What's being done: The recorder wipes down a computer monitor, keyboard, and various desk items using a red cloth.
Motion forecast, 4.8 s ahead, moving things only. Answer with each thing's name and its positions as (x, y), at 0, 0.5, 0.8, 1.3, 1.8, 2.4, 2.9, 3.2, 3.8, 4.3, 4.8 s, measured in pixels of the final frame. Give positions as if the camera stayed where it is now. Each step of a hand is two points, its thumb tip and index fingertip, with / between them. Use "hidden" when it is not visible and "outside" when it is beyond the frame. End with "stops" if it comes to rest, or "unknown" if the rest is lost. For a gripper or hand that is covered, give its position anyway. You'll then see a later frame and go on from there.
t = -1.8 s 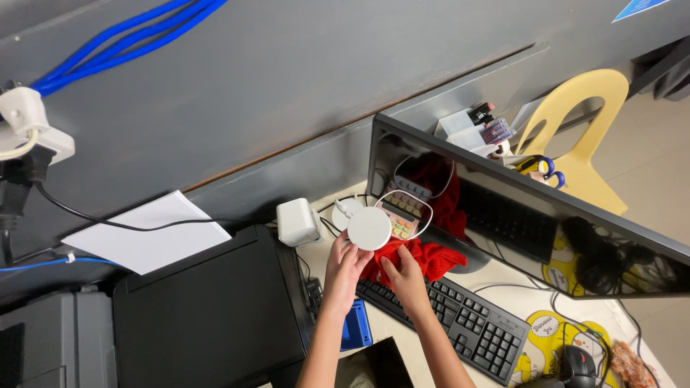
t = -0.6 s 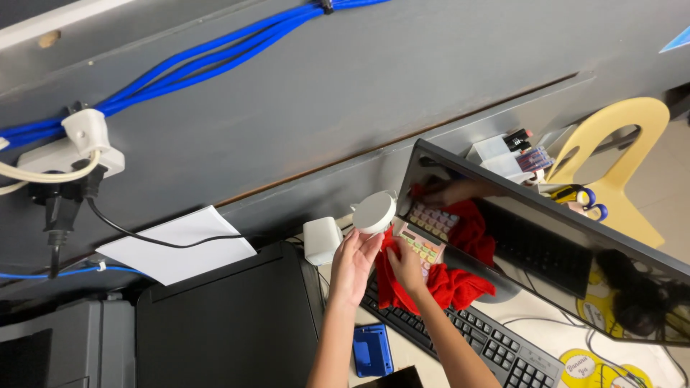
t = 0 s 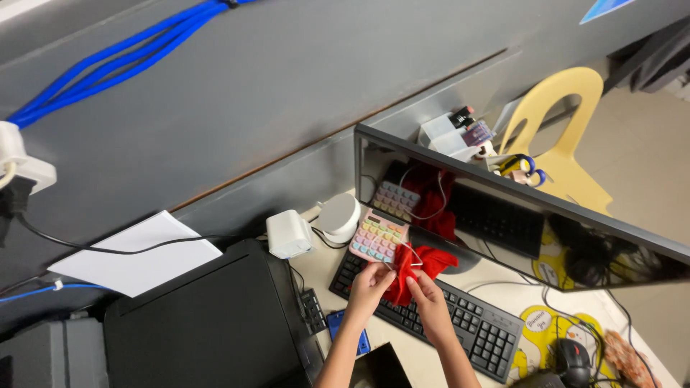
red cloth: (420, 265) (429, 273) (444, 293) (453, 306) (460, 309) (482, 315) (517, 339) (499, 323) (538, 338) (516, 326) (514, 338)
white USB cable: (414, 257) (433, 272) (484, 307) (528, 345) (518, 345) (545, 384) (526, 362) (547, 387) outside outside outside
left hand: (391, 273)/(392, 268) (456, 301)/(458, 298) (491, 336)/(496, 336) (517, 372)/(514, 368) (514, 382)/(509, 365) outside (516, 318)/(508, 334) outside (561, 382)/outside outside outside
right hand: (407, 280)/(400, 273) (450, 323)/(441, 304) (485, 345)/(472, 332) (520, 368)/(513, 357) (510, 364)/(504, 356) (574, 371)/(558, 356) (573, 374)/(563, 358) (577, 378)/(567, 362) outside/(572, 384) (560, 383)/(554, 369) outside/(582, 377)

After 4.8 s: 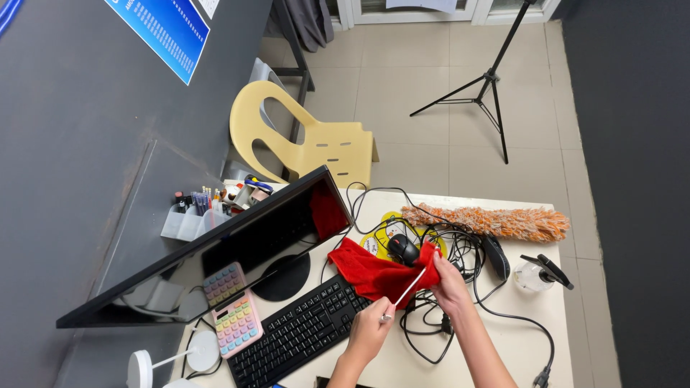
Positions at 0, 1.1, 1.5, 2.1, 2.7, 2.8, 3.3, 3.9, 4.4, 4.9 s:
red cloth: (377, 275) (360, 257) (332, 298) (286, 346) (219, 310) (192, 334) (207, 354) (227, 339) (209, 340) (237, 342)
white gooseneck desk lamp: (162, 363) (162, 363) (162, 363) (162, 363) (158, 366) (161, 374) (194, 349) outside outside outside
white USB cable: (410, 289) (429, 281) stops
left hand: (393, 306)/(384, 313) (403, 283)/(401, 269) (332, 322)/(326, 301) (230, 350)/(234, 353) (143, 381)/(148, 352) outside/(152, 353) (218, 366)/(228, 348) (190, 386)/(206, 364) outside outside
right hand: (435, 255)/(425, 252) (385, 294)/(379, 288) (326, 329)/(321, 305) (312, 326)/(293, 332) (218, 299)/(209, 297) (192, 331)/(182, 327) outside (197, 373)/(187, 370) (175, 381)/(183, 370) (224, 357)/(219, 360)

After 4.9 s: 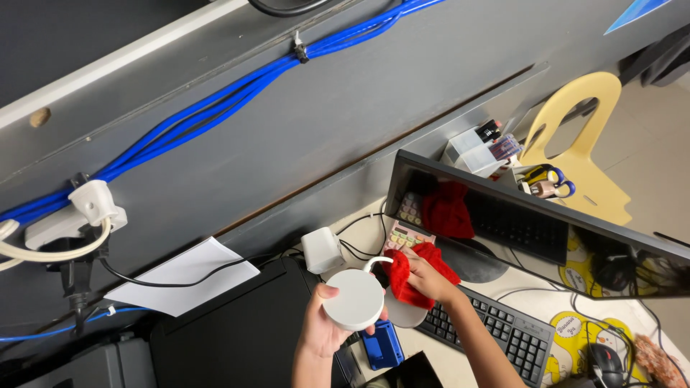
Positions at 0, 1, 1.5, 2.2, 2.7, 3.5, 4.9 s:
red cloth: (415, 275) (427, 281) (433, 295) (428, 304) (419, 307) (416, 325) (402, 327)
white gooseneck desk lamp: (361, 296) (379, 246) (362, 272) (410, 226) (488, 288) (368, 239) (334, 253)
left hand: (332, 285)/(373, 277) (400, 292)/(401, 271) (393, 290)/(396, 270) (380, 279)/(385, 275) (400, 290)/(401, 289) (390, 281)/(382, 271) (360, 228)/(362, 223)
right hand: (397, 273)/(389, 270) (428, 286)/(424, 278) (433, 297)/(425, 279) (419, 290)/(416, 281) (414, 286)/(410, 278) (418, 300)/(412, 286) (369, 278)/(372, 271)

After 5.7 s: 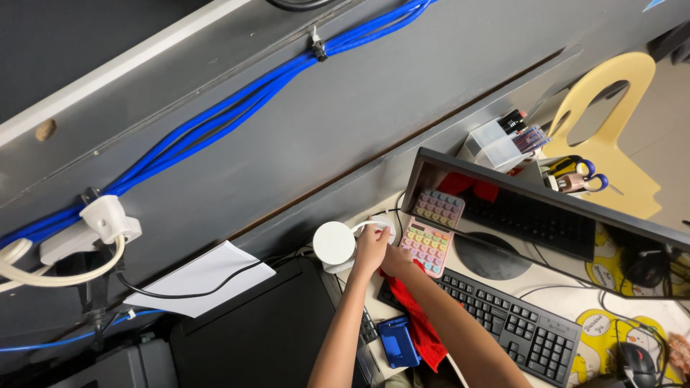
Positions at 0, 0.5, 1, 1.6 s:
red cloth: (418, 319) (407, 292) (417, 283) (404, 293)
left hand: (388, 229)/(370, 216) (397, 280)/(368, 247) (372, 272)/(371, 252) (465, 341)/(472, 325)
right hand: (377, 259)/(382, 252) (389, 250)/(389, 241) (470, 312)/(475, 295) (490, 379)/(498, 361)

